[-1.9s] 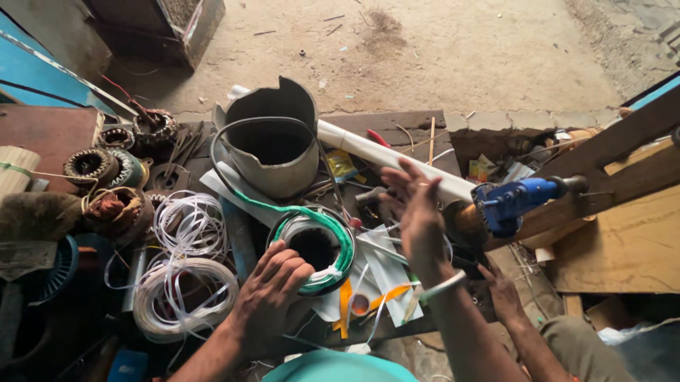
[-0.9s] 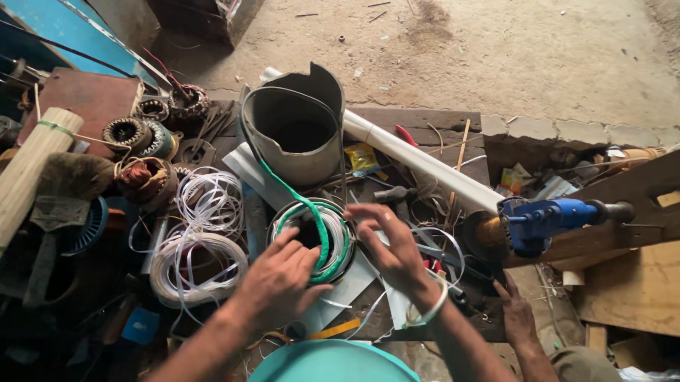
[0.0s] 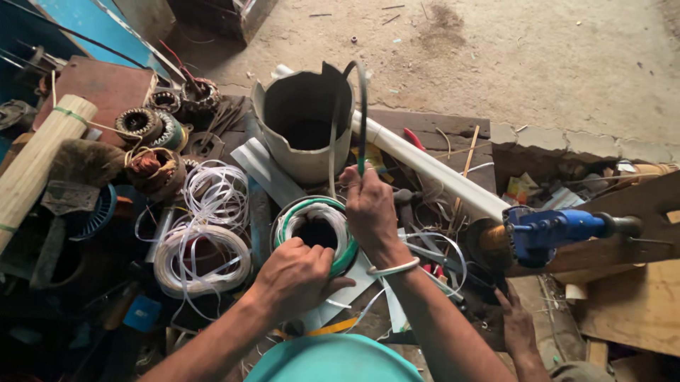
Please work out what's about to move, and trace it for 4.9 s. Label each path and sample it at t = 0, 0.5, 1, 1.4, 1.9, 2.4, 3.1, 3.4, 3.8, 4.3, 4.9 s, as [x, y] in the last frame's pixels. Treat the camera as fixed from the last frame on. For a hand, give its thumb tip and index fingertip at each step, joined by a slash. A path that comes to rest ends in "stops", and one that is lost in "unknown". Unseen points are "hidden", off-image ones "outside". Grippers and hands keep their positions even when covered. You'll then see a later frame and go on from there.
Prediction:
length of white binding strip: [446, 242] [446, 242] [446, 242] [446, 242] [446, 242] [446, 242] [446, 242] [446, 242] [432, 226] [458, 339] [417, 313]
left hand: [350, 285]/[318, 268] [369, 276]/[324, 260] [354, 285]/[316, 269] [351, 278]/[313, 268] [349, 294]/[310, 270] [349, 292]/[310, 275] [344, 266]/[327, 250] [350, 253]/[331, 252] [371, 280]/[354, 236] [403, 366]/[392, 364] [367, 349]/[358, 343]
right hand: [355, 167]/[352, 174] [316, 174]/[327, 178] [325, 188]/[312, 175] [328, 191]/[319, 178] [322, 223]/[316, 183] [325, 219]/[317, 178] [330, 228]/[342, 181] [355, 217]/[366, 183] [455, 239]/[439, 237] [513, 333]/[500, 332] [428, 283]/[438, 256]

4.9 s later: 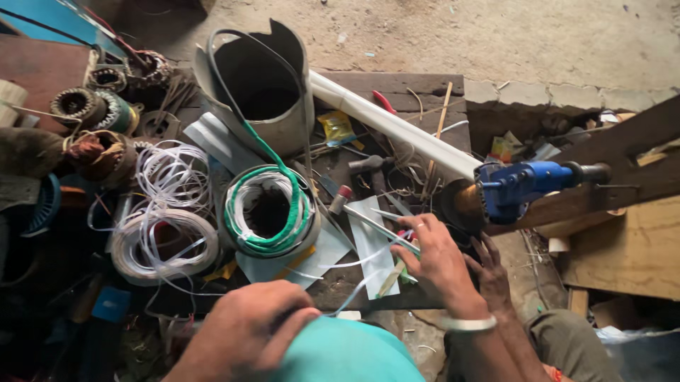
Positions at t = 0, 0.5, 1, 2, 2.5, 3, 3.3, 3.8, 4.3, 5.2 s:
motor stator with white windings and green-taped cable: [269, 211] [269, 211] [269, 211] [280, 213] [281, 207] [274, 205] [268, 202] [258, 190] [258, 190] [274, 195]
length of white binding strip: [367, 278] [377, 266] [394, 274] [299, 165] [288, 162] [290, 162] [279, 174] [288, 193] [346, 156] [334, 119]
left hand: [312, 318]/[306, 313] [338, 318]/[330, 311] [372, 315]/[369, 259] [272, 168]/[276, 161] [266, 170]/[275, 159] [274, 169]/[273, 160] [265, 165]/[267, 159] [279, 233]/[271, 193] [298, 228]/[277, 187] [287, 175]/[300, 185]
right hand: [391, 248]/[400, 220] [365, 259]/[364, 255] [428, 288]/[417, 270] [310, 183]/[310, 177] [311, 184]/[313, 187] [309, 201]/[309, 189] [305, 205]/[304, 201] [307, 227]/[305, 192] [374, 174]/[362, 175] [352, 143]/[352, 131]

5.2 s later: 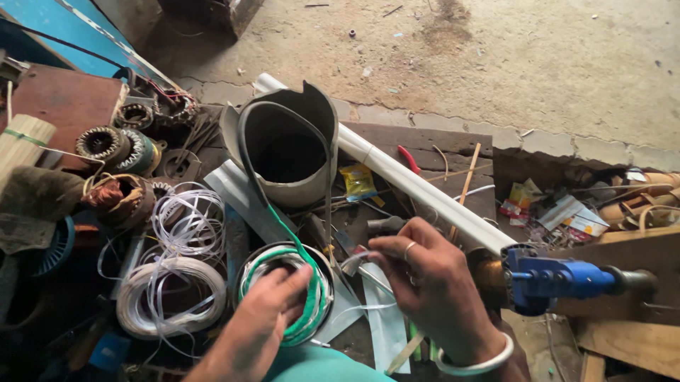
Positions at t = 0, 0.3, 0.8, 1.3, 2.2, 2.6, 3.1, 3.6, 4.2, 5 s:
length of white binding strip: [359, 258] [348, 256] [333, 262] [321, 267] [321, 268] [324, 263] [325, 267] [336, 277] [331, 270] [339, 272]
left hand: [299, 268]/[312, 273] [287, 258]/[299, 260] [289, 254]/[301, 259] [291, 254]/[304, 257] [295, 263]/[302, 263] [301, 271]/[306, 268] [311, 278]/[317, 267] [304, 268]/[314, 269] [303, 262]/[311, 262] [309, 275]/[311, 266]
right hand: [374, 259]/[374, 246] [367, 250]/[372, 244] [346, 267]/[355, 265] [335, 273]/[345, 272] [323, 261]/[331, 257] [327, 252]/[335, 246] [318, 261]/[327, 255] [349, 277]/[359, 270] [340, 269]/[350, 265] [349, 270]/[360, 265]

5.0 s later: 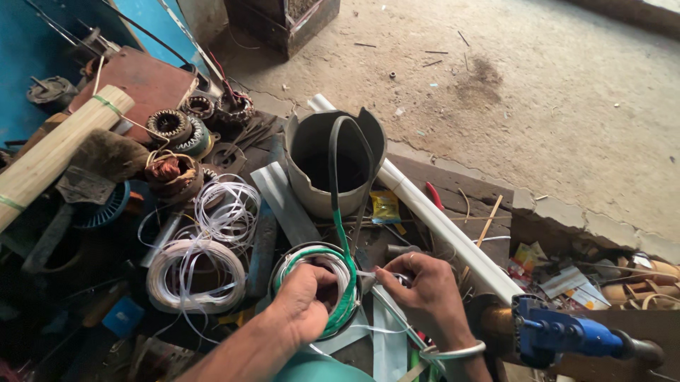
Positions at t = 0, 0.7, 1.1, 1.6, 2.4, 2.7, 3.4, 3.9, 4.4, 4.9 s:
motor stator with white windings and green-taped cable: [316, 289] [316, 286] [313, 281] [296, 285] [300, 284] [306, 281] [307, 276] stops
length of white binding strip: [368, 274] [364, 264] [361, 254] [374, 259] [378, 263] [374, 263] [398, 311] [405, 283] [410, 371] [372, 350]
left hand: [334, 274]/[337, 265] [333, 278]/[333, 266] [307, 292]/[316, 278] [265, 273]/[260, 250] [268, 271]/[258, 255] [289, 282]/[281, 269] [356, 333]/[351, 300] [294, 275]/[292, 271] outside/[387, 354] [344, 355]/[345, 348]
right hand: [379, 273]/[388, 272] [373, 261]/[375, 262] [372, 250]/[375, 247] [366, 249]/[368, 243] [371, 243]/[369, 240] [370, 247]/[366, 240] [437, 301]/[432, 291] [465, 322]/[455, 307] outside/[425, 366] [392, 343]/[382, 330]

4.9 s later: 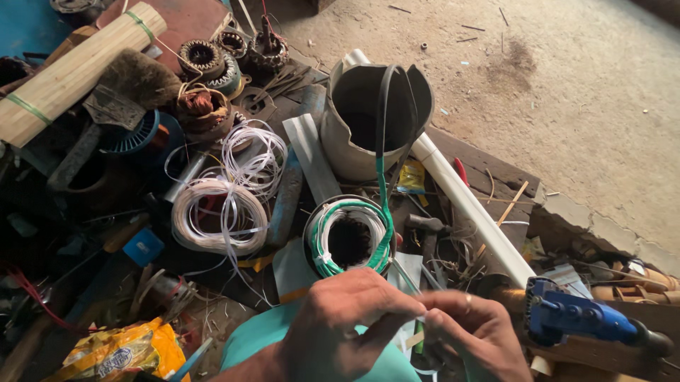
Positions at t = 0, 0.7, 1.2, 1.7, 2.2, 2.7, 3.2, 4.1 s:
length of white binding strip: [421, 318] [408, 233] [403, 231] [405, 232] [406, 235] [408, 233] [414, 230] [404, 239]
left hand: [409, 317]/[416, 310] [371, 215]/[379, 218] [367, 209]/[377, 218] [368, 209]/[382, 217] [369, 209]/[380, 214] [366, 208]/[378, 214] [366, 207]/[378, 213] [364, 208]/[372, 216]
right hand: [428, 316]/[417, 303] [421, 236]/[424, 230] [414, 232]/[419, 227] [400, 232]/[402, 227] [400, 228]/[400, 222] [403, 223]/[406, 226] [407, 220]/[410, 223] [400, 226]/[402, 234]

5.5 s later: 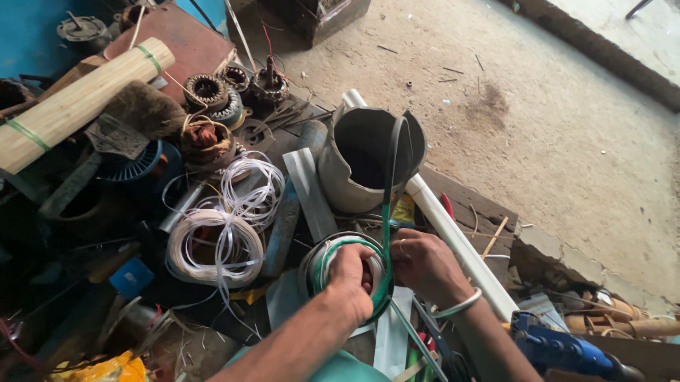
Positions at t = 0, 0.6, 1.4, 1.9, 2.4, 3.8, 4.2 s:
motor stator with white windings and green-taped cable: [348, 276] [352, 276] [350, 275] [347, 278] [341, 278] [330, 290] [336, 285]
length of white binding strip: [397, 253] [404, 261] [400, 257] [401, 267] [395, 258] [401, 260] [410, 259]
left hand: [368, 249]/[360, 260] [369, 251]/[361, 259] [365, 257]/[374, 253] [365, 263]/[369, 260] [356, 260]/[350, 262] [349, 275]/[350, 266] [358, 269]/[345, 267]
right hand: [394, 266]/[391, 260] [404, 278]/[396, 276] [398, 260]/[397, 253] [395, 274]/[392, 259] [392, 265]/[387, 260] [401, 271]/[394, 262] [409, 264]/[407, 259]

